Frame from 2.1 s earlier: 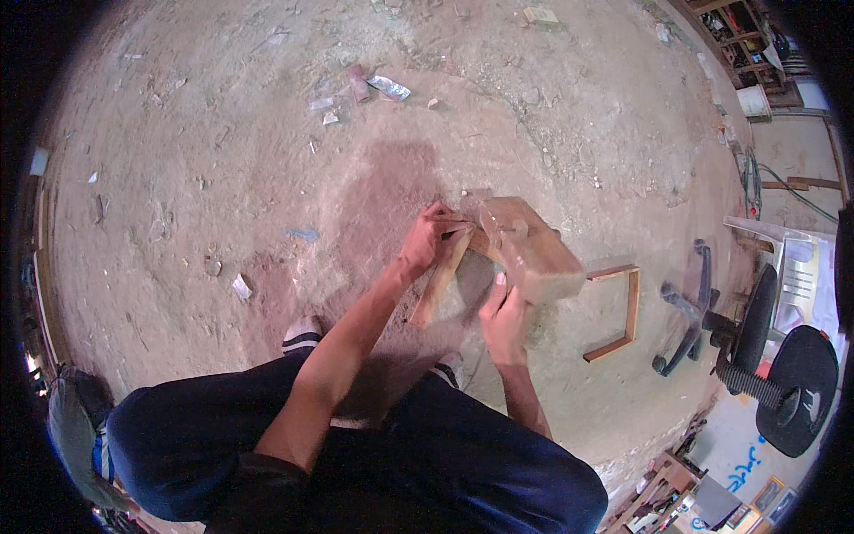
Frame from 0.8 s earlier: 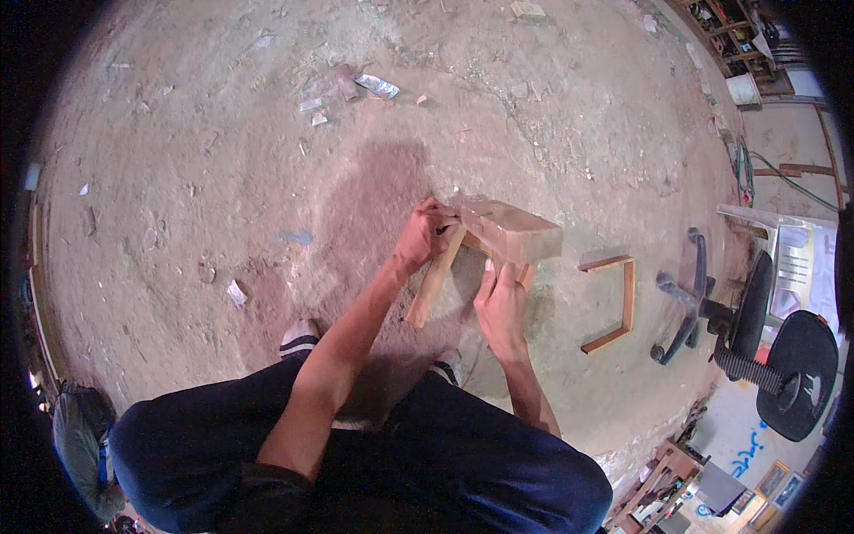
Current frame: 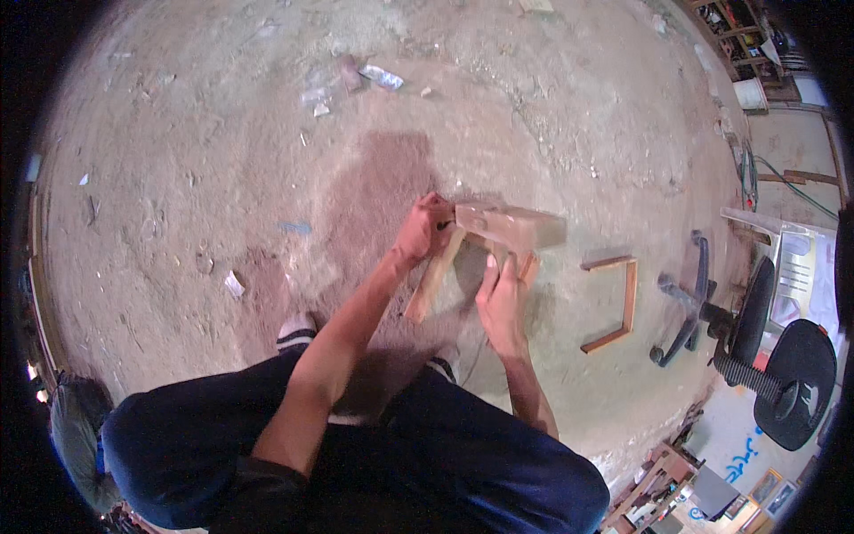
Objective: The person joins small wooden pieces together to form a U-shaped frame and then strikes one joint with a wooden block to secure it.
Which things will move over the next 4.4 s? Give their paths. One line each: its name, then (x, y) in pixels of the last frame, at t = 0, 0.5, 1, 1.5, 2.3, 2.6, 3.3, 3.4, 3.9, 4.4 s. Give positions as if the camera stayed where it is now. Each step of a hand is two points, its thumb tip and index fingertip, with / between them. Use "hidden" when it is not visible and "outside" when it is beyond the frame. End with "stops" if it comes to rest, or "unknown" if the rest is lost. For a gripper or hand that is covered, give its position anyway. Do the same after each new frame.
wooden mallet: (507, 230) (516, 241) (517, 230) (502, 236) (527, 239) (540, 242) (513, 241) (505, 223) (513, 227) (520, 232)
right hand: (487, 263)/(498, 259) (489, 267)/(501, 257) (495, 257)/(513, 240) (488, 272)/(511, 256) (500, 267)/(519, 251) (503, 268)/(511, 257) (484, 270)/(498, 252) (487, 260)/(495, 257) (489, 262)/(507, 245) (494, 267)/(504, 260)

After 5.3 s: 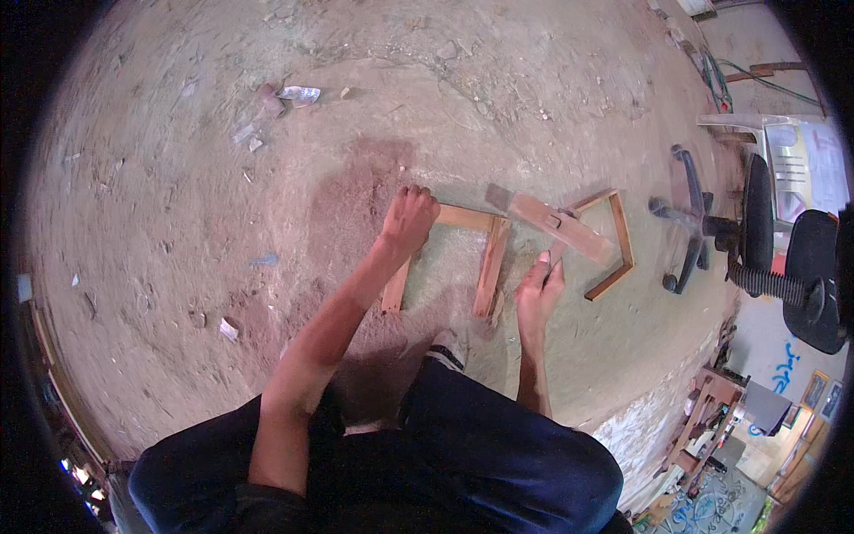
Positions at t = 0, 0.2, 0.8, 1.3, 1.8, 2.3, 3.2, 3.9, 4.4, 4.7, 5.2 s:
wooden mallet: (558, 227) (548, 225) (536, 223) (487, 215) (492, 218) (490, 216) (462, 191) (452, 189) (470, 191) (460, 195) (453, 210)
thick U-shaped wooden frame: (448, 216) (451, 216) (443, 215) (412, 215) (414, 217) stops
left hand: (417, 222)/(424, 208) (422, 211)/(429, 207) (420, 219)/(423, 196) (417, 246)/(385, 211) (417, 239)/(397, 231) (416, 232)/(409, 258) (414, 235)/(404, 255) stops
right hand: (544, 255)/(536, 263) (535, 254)/(528, 263) (523, 253)/(517, 259) (477, 250)/(475, 249) (479, 254)/(482, 251) (478, 251)/(481, 244) (447, 232)/(458, 212) (446, 232)/(457, 210) (455, 236)/(464, 214) (451, 239)/(464, 221) (447, 243)/(460, 223)

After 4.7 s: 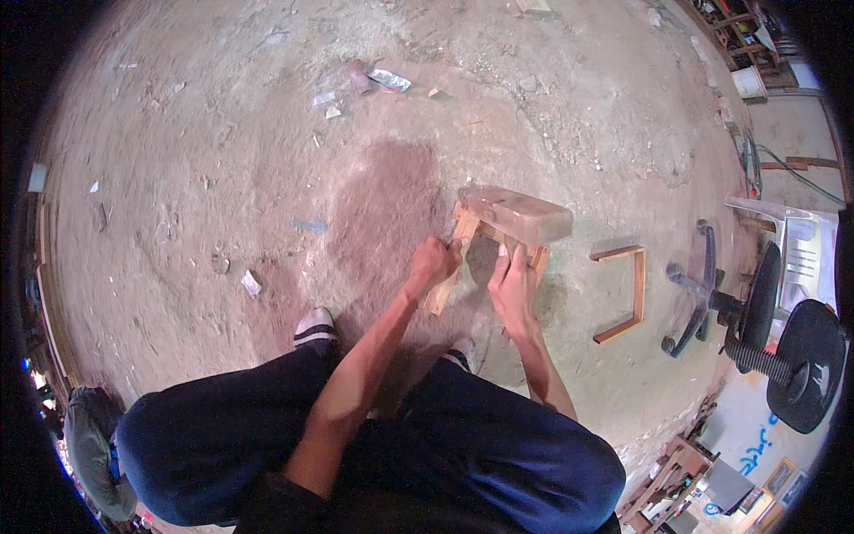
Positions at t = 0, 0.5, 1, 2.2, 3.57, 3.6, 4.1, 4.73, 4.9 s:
wooden mallet: (515, 216) (514, 227) (526, 213) (527, 241) (516, 213) (511, 213) (524, 215) (516, 211) (514, 224)
right hand: (498, 254)/(512, 241) (502, 255)/(516, 242) (505, 248)/(515, 240) (552, 281)/(540, 299) (506, 250)/(518, 235) (503, 249)/(516, 234) (502, 257)/(510, 253) (500, 248)/(510, 241) (498, 251)/(510, 241)

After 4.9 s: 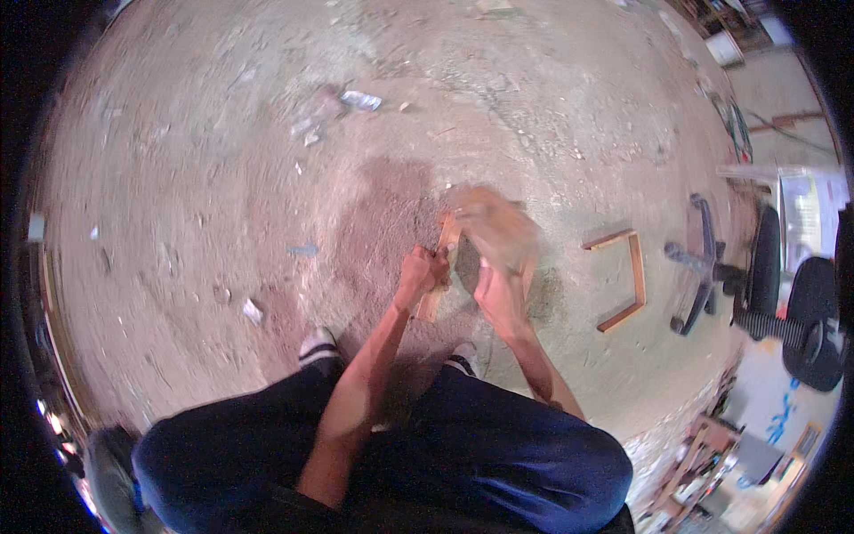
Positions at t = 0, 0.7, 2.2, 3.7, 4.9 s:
wooden mallet: (496, 226) (495, 208) (506, 228) (522, 230) (536, 221)
right hand: (484, 254)/(495, 243) (483, 252)/(495, 244) (486, 260)/(495, 252) (496, 259)/(501, 250) (504, 261)/(511, 248)

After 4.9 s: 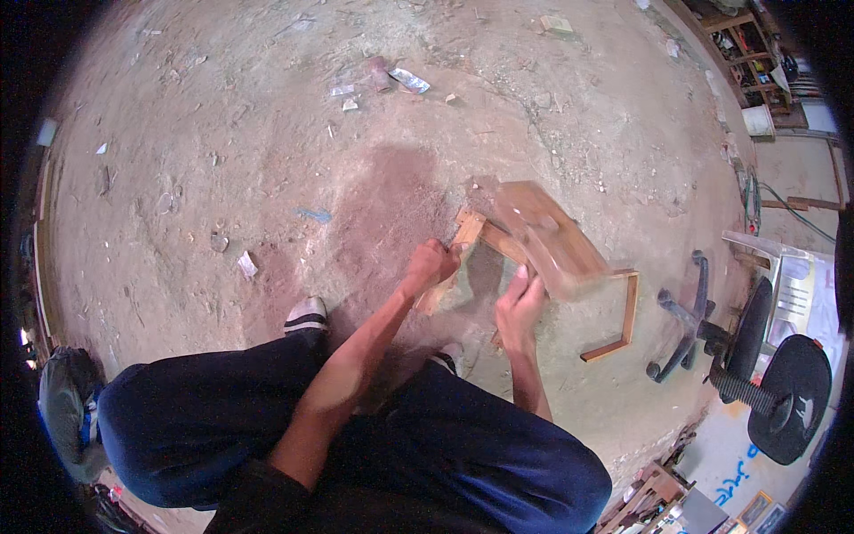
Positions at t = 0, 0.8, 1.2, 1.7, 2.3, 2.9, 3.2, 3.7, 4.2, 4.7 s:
wooden mallet: (548, 238) (505, 227) (504, 224) (520, 232) (522, 237) (534, 239) (509, 226) (516, 231) (491, 226) (609, 272)
thick U-shaped wooden frame: (468, 231) (459, 236) (455, 232) (461, 231) (460, 232) (461, 229) (457, 232) (458, 229) (450, 235) (463, 229)
right hand: (510, 269)/(518, 258) (497, 262)/(505, 252) (486, 261)/(491, 250) (502, 259)/(516, 247) (496, 263)/(513, 245) (507, 269)/(510, 268) (492, 259)/(502, 248) (502, 259)/(520, 246) (475, 260)/(487, 250) (547, 293)/(539, 289)

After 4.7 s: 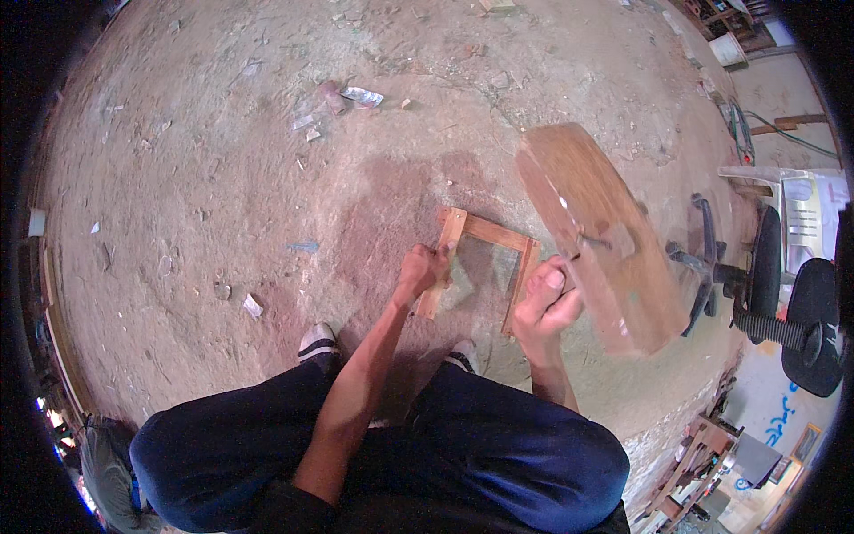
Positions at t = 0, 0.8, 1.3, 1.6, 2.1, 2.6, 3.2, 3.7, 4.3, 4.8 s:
wooden mallet: (599, 240) (567, 254) (612, 221) (497, 216) (599, 252) (601, 189) (526, 200) (494, 217) (486, 222) (533, 204)
right hand: (539, 274)/(531, 272) (523, 274)/(520, 269) (578, 257)/(569, 250) (482, 251)/(487, 254) (546, 271)/(542, 259) (556, 234)/(553, 235) (514, 238)/(520, 235) (482, 252)/(488, 247) (478, 257)/(486, 253) (514, 241)/(516, 235)

